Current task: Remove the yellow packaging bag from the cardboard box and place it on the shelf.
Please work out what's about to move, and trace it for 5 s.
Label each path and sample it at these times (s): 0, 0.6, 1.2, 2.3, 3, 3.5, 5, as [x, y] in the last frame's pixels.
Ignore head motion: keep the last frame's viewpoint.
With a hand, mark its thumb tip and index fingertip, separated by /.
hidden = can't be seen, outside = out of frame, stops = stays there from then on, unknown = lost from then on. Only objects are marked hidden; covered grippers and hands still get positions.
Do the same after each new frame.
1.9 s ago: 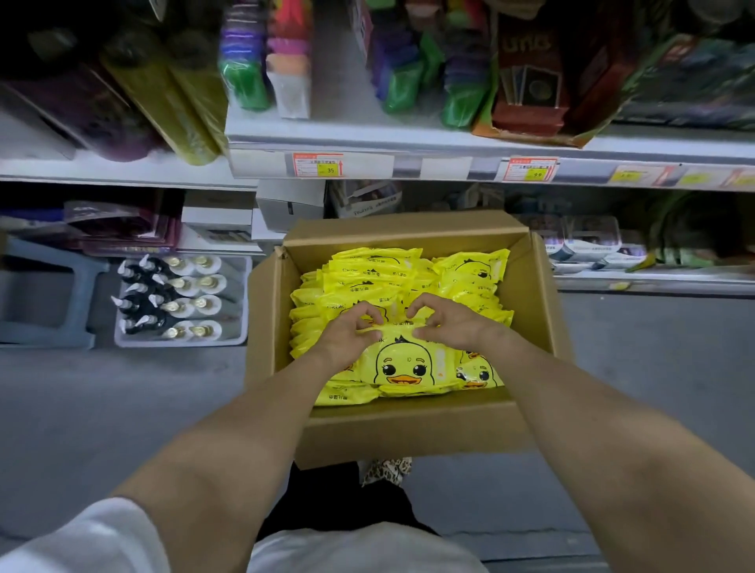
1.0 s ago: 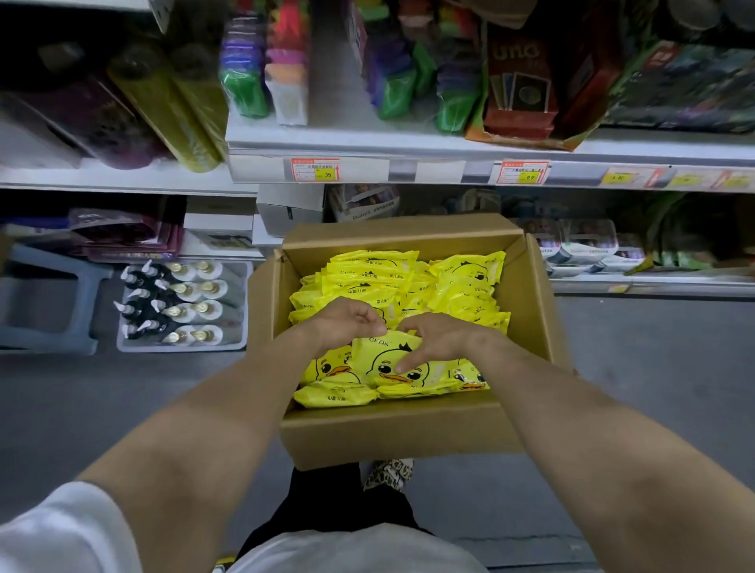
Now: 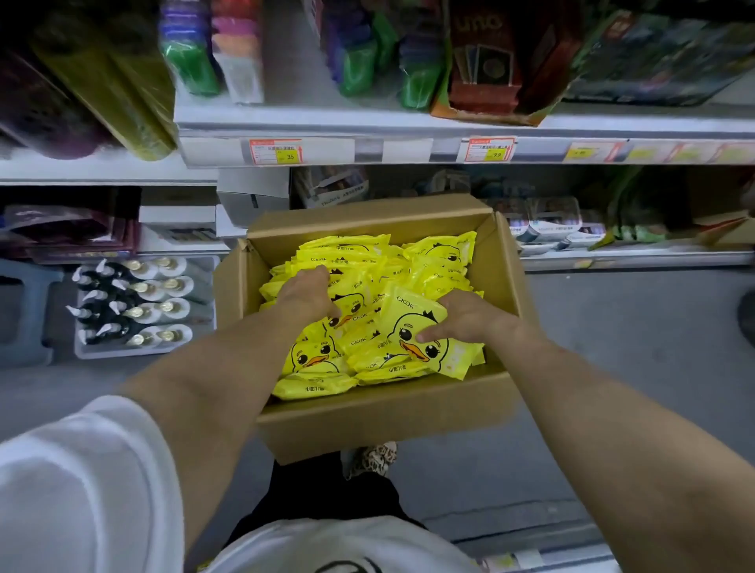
yellow duck wipes pack: [421, 334] [512, 229] outside outside outside stops
yellow duck wipes pack: [342, 307] [326, 245] outside outside outside stops
yellow duck wipes pack: hidden hidden hidden hidden hidden [533, 397] [450, 323]
left hand: [341, 315]/[324, 283] [323, 266]/[317, 235] outside outside outside [480, 199]/[455, 91] [400, 358]/[384, 332]
right hand: [413, 338]/[432, 317] [506, 249]/[514, 217] outside outside outside [585, 186]/[570, 89] [460, 315]/[453, 295]

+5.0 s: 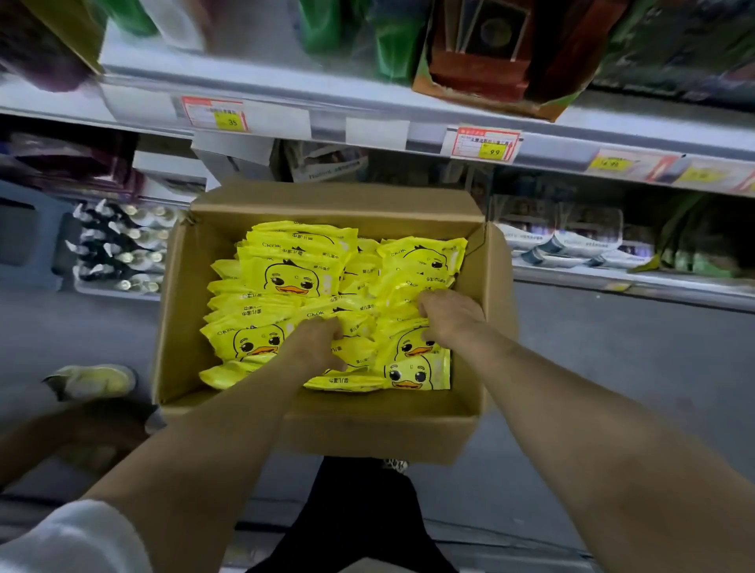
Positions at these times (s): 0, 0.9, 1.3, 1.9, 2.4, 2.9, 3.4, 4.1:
yellow duck wipes pack: [348, 337] [338, 359] [355, 397] outside hidden hidden hidden hidden
yellow duck wipes pack: [413, 340] [415, 365] [463, 390] [657, 480] hidden hidden hidden hidden
left hand: [346, 370]/[338, 336] [334, 319]/[319, 325] [376, 399]/[337, 350] [432, 467]/[411, 389] [721, 520]/[589, 332] unknown
right hand: [425, 334]/[423, 309] [400, 344]/[425, 331] [442, 395]/[464, 345] [606, 428]/[615, 401] outside unknown

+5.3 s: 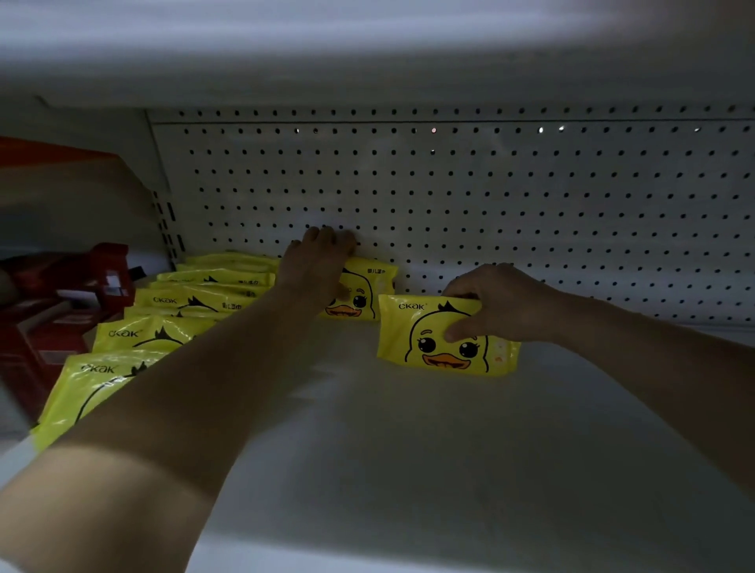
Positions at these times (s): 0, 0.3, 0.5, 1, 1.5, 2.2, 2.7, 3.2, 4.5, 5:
yellow duck wipes pack: [352, 292] [314, 276] [314, 276] [314, 276] [314, 276] hidden hidden hidden hidden hidden
yellow duck wipes pack: [446, 337] [398, 325] [355, 314] [334, 298] [356, 279] stops
left hand: [346, 297]/[344, 245] [320, 265]/[310, 217] [296, 269]/[278, 218] [271, 300]/[248, 239] [271, 433]/[269, 337] outside outside outside outside outside
right hand: [443, 340]/[437, 318] [391, 328]/[386, 308] [349, 320]/[348, 298] [337, 306]/[338, 259] [360, 428]/[355, 333] outside outside outside outside outside

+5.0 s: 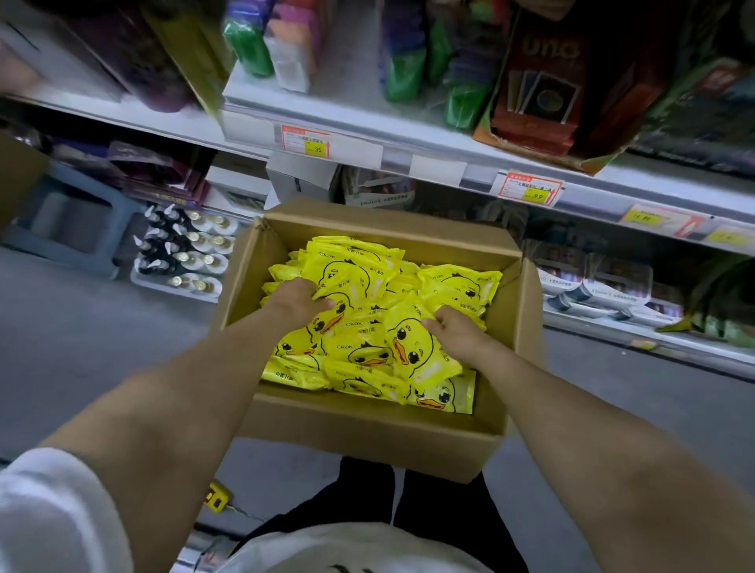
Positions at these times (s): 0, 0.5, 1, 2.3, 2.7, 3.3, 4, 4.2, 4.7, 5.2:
yellow duck wipes pack: [324, 317] [355, 268] outside outside outside outside hidden hidden hidden hidden
yellow duck wipes pack: [415, 345] [433, 305] [602, 92] outside outside outside outside outside outside hidden
left hand: [333, 300]/[310, 309] [365, 273]/[340, 253] outside outside outside outside outside outside [384, 131]/[403, 12] [371, 279]/[370, 220]
right hand: [424, 319]/[434, 325] [419, 322]/[439, 294] [603, 143]/[605, 106] outside outside outside outside outside [515, 131]/[516, 22] [443, 281]/[448, 234]

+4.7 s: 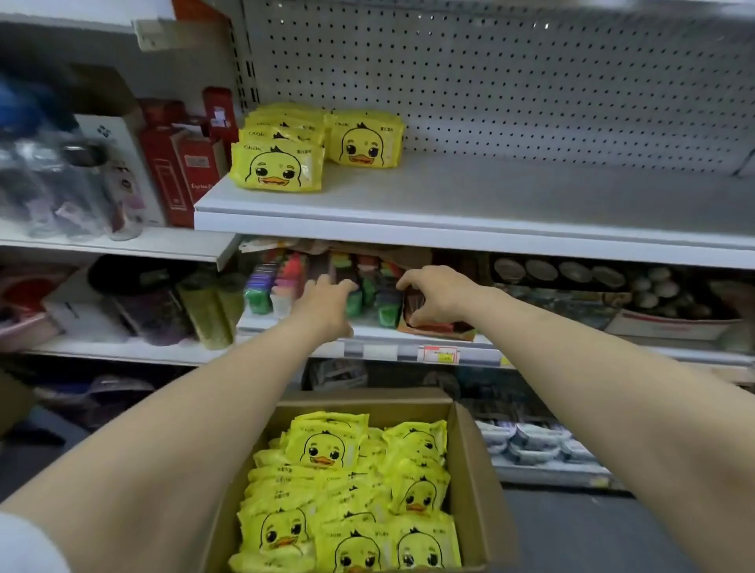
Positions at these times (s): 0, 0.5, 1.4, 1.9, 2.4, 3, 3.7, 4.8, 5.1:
yellow duck wipes pack: [322, 448] [322, 448] [331, 449] [331, 466] [320, 473] [332, 485] [325, 472] [317, 485] [326, 484]
yellow duck wipes pack: [418, 489] [418, 489] [415, 481] [409, 481] [411, 489] [405, 507] [395, 474] [381, 460] [378, 462]
left hand: [351, 330]/[352, 284] [350, 431]/[342, 389] [335, 445]/[328, 419] [332, 456]/[324, 444] [318, 456]/[302, 451] [331, 471]/[313, 462] [323, 456]/[306, 452] [316, 469]/[297, 463] [329, 475]/[305, 467]
right hand: [410, 322]/[399, 284] [400, 421]/[397, 390] [419, 482]/[416, 467] [416, 479]/[419, 475] [383, 471]/[392, 472] [408, 542]/[409, 500] [377, 448]/[386, 449] [384, 466]/[405, 447] [380, 466]/[401, 451]

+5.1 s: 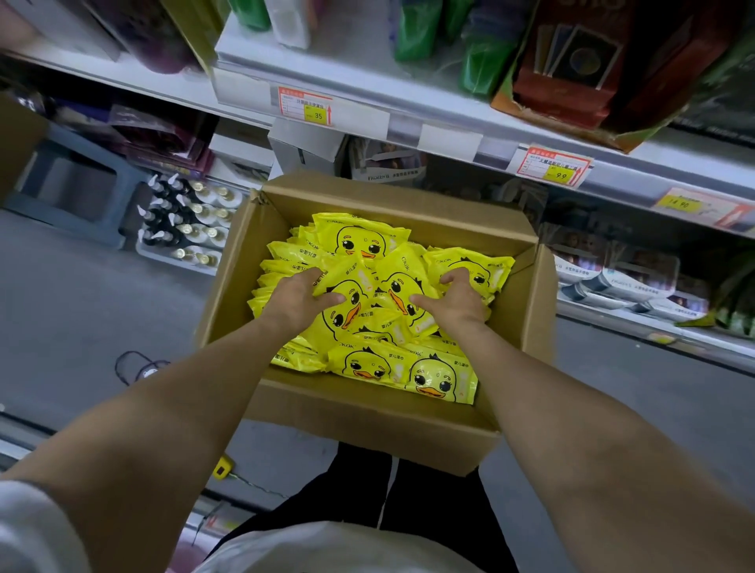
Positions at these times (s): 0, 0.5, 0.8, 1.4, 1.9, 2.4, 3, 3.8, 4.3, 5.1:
yellow duck wipes pack: [340, 304] [348, 278] [353, 179] hidden outside outside hidden hidden hidden hidden
yellow duck wipes pack: [408, 292] [443, 266] [504, 182] outside hidden outside outside outside outside outside
left hand: [343, 297]/[319, 276] [349, 290]/[323, 254] [348, 193]/[338, 164] unknown
right hand: [410, 296]/[442, 282] [446, 264]/[453, 273] [493, 205]/[499, 195] outside unknown

